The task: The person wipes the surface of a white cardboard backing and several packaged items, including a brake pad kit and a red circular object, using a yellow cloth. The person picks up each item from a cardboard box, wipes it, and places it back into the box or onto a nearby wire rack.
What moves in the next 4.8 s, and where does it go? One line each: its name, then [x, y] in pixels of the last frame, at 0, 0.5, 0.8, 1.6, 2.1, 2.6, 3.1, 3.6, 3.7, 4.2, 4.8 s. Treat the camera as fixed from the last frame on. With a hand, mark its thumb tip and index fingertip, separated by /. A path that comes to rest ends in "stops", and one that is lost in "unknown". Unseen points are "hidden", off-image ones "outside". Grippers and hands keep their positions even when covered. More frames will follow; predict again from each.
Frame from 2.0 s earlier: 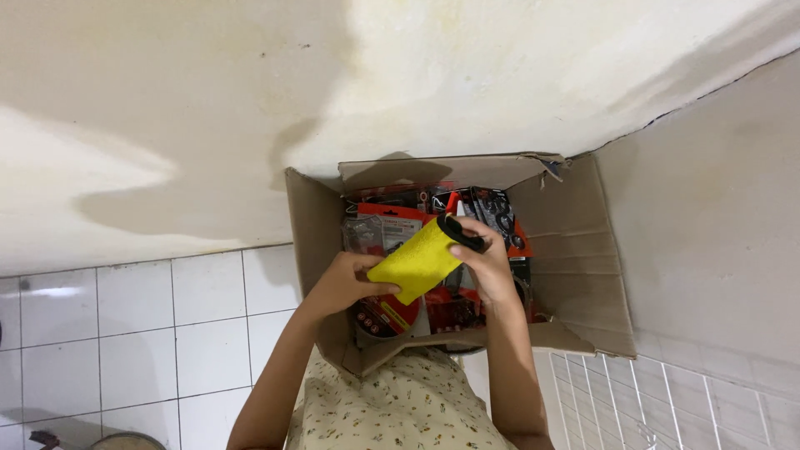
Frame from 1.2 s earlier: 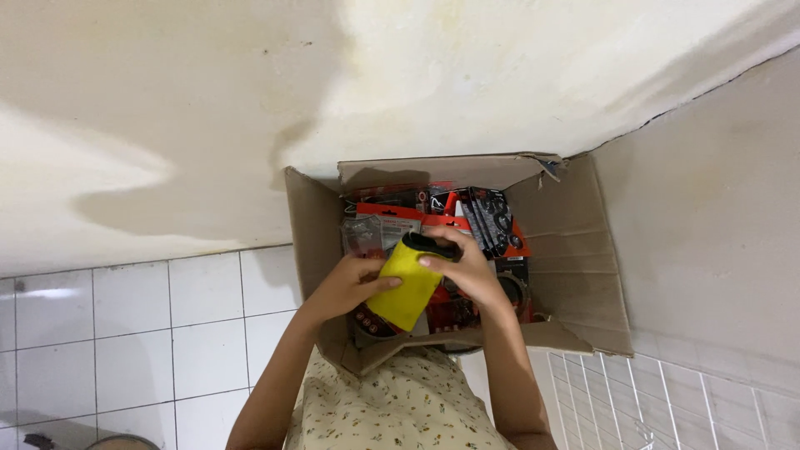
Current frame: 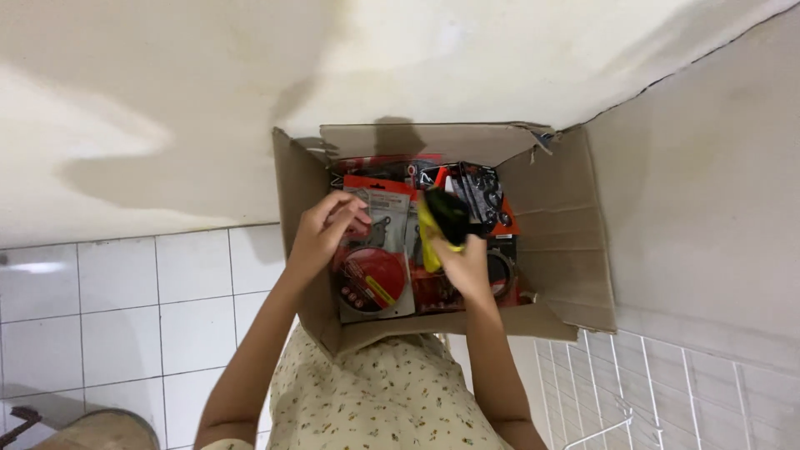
yellow and black cloth: [444, 226] [489, 216] [485, 208] [419, 180] [376, 216] [372, 257] [362, 272] [381, 232] [389, 222] [362, 281] [393, 224]
round red plastic package: [370, 279] [370, 279] [377, 286] [363, 215] [353, 251] [363, 251] [368, 243] [366, 250] stops
left hand: [359, 214]/[367, 212] [378, 254]/[376, 238] [385, 264]/[390, 255] [329, 203]/[329, 182] [304, 191]/[344, 173] [324, 210]/[357, 191] [331, 219]/[360, 203] [324, 221]/[348, 198] [326, 221]/[350, 199] [331, 222]/[355, 209] [329, 224]/[354, 200]
right hand: [428, 244]/[432, 210] [482, 214]/[497, 191] [476, 208]/[491, 185] [412, 174]/[418, 125] [371, 233]/[355, 187] [372, 253]/[348, 229] [353, 267]/[351, 247] [368, 251]/[365, 226] [377, 236]/[378, 206] [372, 276]/[356, 257] [378, 234]/[380, 213]

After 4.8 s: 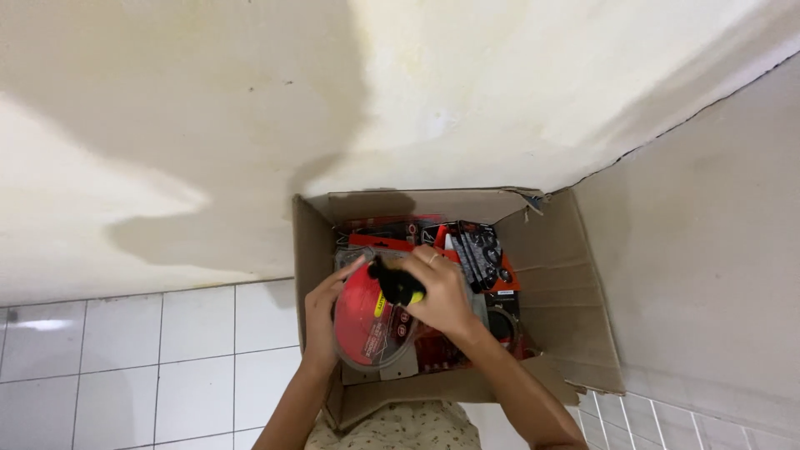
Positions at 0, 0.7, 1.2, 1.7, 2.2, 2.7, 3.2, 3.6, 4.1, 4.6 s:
yellow and black cloth: [399, 284] [375, 321] [380, 334] [371, 323] [380, 316] [382, 315] [374, 321] [373, 324] [375, 328] [374, 338]
round red plastic package: [374, 311] [370, 309] [367, 298] [378, 296] [379, 294] [374, 287] [376, 283] [377, 282] [378, 288] [383, 294]
right hand: [384, 293]/[386, 274] [381, 311]/[370, 294] [382, 351]/[374, 323] [367, 322]/[376, 302] [372, 304]/[384, 283] [372, 288]/[381, 276] [369, 298]/[375, 277] [365, 300]/[372, 279] [370, 298]/[378, 277] [363, 310]/[373, 293]

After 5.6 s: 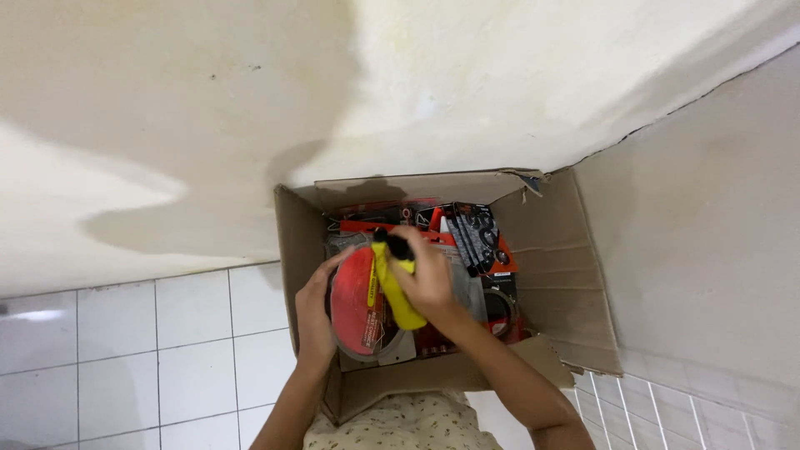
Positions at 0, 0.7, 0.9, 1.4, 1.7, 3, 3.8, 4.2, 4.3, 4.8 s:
yellow and black cloth: [395, 279] [374, 312] [377, 303] [394, 321] [409, 289] [377, 363] [390, 347] [394, 337] [403, 268] [388, 315]
right hand: [384, 265]/[386, 245] [367, 352]/[361, 350] [372, 324]/[378, 293] [414, 351]/[378, 316] [407, 299]/[434, 279] [363, 334]/[354, 314] [372, 311]/[363, 301] [392, 319]/[373, 313] [400, 296]/[394, 279] [390, 286]/[382, 274]

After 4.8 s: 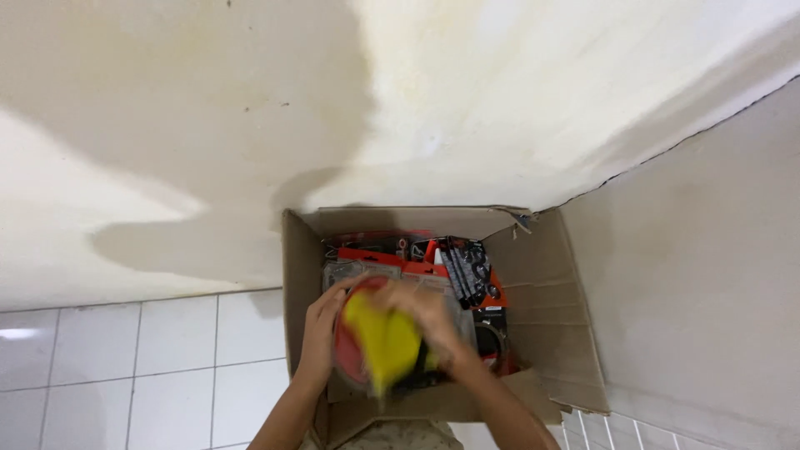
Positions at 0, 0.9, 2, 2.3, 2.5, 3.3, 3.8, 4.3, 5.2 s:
yellow and black cloth: [386, 337] [389, 370] [397, 286] [381, 301] [350, 361] [365, 300] [369, 303] [351, 349] [357, 357]
round red plastic package: [366, 331] [364, 310] [368, 333] [371, 338] [369, 313] [360, 331] [359, 333] [354, 310] [374, 316]
left hand: [342, 291]/[365, 281] [319, 285]/[344, 267] [339, 297]/[358, 282] [347, 302]/[366, 288] [329, 297]/[353, 277] [328, 297]/[350, 279] [323, 295]/[347, 275] [313, 293]/[335, 274] [340, 300]/[361, 284]
right hand: [390, 309]/[382, 298] [385, 338]/[369, 337] [388, 313]/[382, 293] [382, 298]/[398, 270] [345, 368]/[350, 338] [358, 326]/[362, 300] [373, 313]/[362, 287] [359, 359]/[346, 327] [346, 361]/[346, 350]

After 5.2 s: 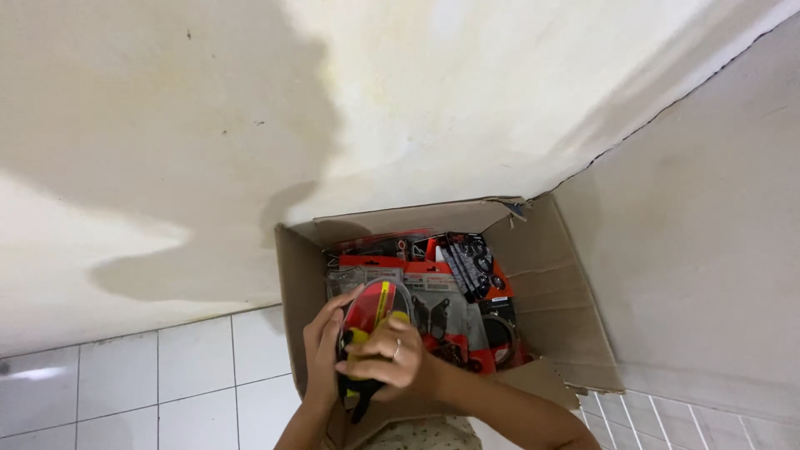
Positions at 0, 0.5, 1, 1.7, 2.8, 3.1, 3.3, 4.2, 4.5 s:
yellow and black cloth: [361, 364] [368, 361] [356, 357] [367, 338] [381, 305] [375, 307] [354, 346] [358, 351] [398, 340]
round red plastic package: [375, 323] [333, 316] [352, 316] [363, 320] [365, 337] [364, 339] [370, 323] [362, 322] [347, 327]
left hand: [339, 310]/[360, 292] [271, 320]/[299, 287] [300, 312]/[322, 289] [320, 307]/[344, 287] [324, 306]/[347, 287] [323, 308]/[348, 288] [323, 307]/[347, 286] [317, 305]/[343, 285] [302, 313]/[325, 287]
right hand: [351, 369]/[349, 358] [365, 370]/[354, 355] [365, 354]/[353, 328] [364, 331]/[368, 305] [371, 301]/[378, 282] [357, 310]/[367, 290] [349, 328]/[358, 311] [367, 346]/[345, 331] [396, 343]/[378, 331]

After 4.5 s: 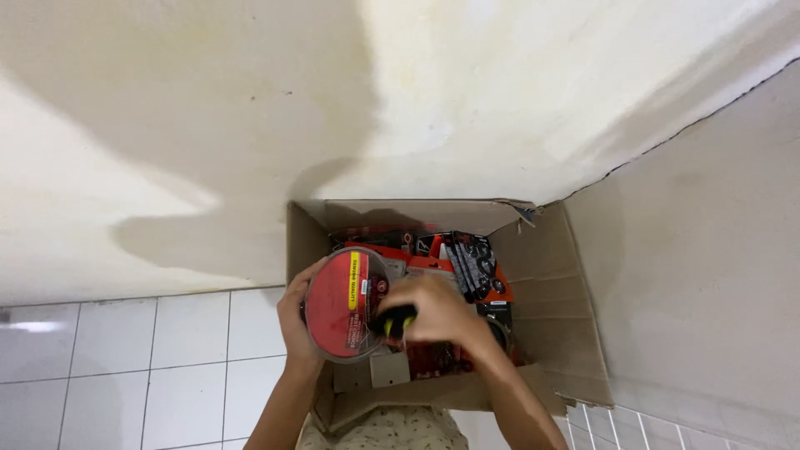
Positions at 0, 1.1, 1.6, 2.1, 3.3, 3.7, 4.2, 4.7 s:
yellow and black cloth: [395, 323] [385, 288] [365, 315] [356, 357] [379, 304] [375, 319] [394, 286] [389, 283]
round red plastic package: [346, 304] [363, 316] [360, 309] [363, 304] [363, 320] [365, 321] [368, 311] [355, 304]
left hand: [304, 285]/[329, 262] [331, 280]/[356, 266] [325, 278]/[350, 262] [330, 278]/[356, 264] [338, 279]/[361, 269] [346, 280]/[367, 274] [334, 278]/[357, 263] [322, 276]/[346, 261]
right hand: [393, 325]/[376, 312] [369, 280]/[378, 268] [360, 328]/[364, 307] [345, 374]/[349, 347] [372, 308]/[377, 284] [363, 311]/[368, 289] [387, 280]/[385, 263] [379, 273]/[376, 258]

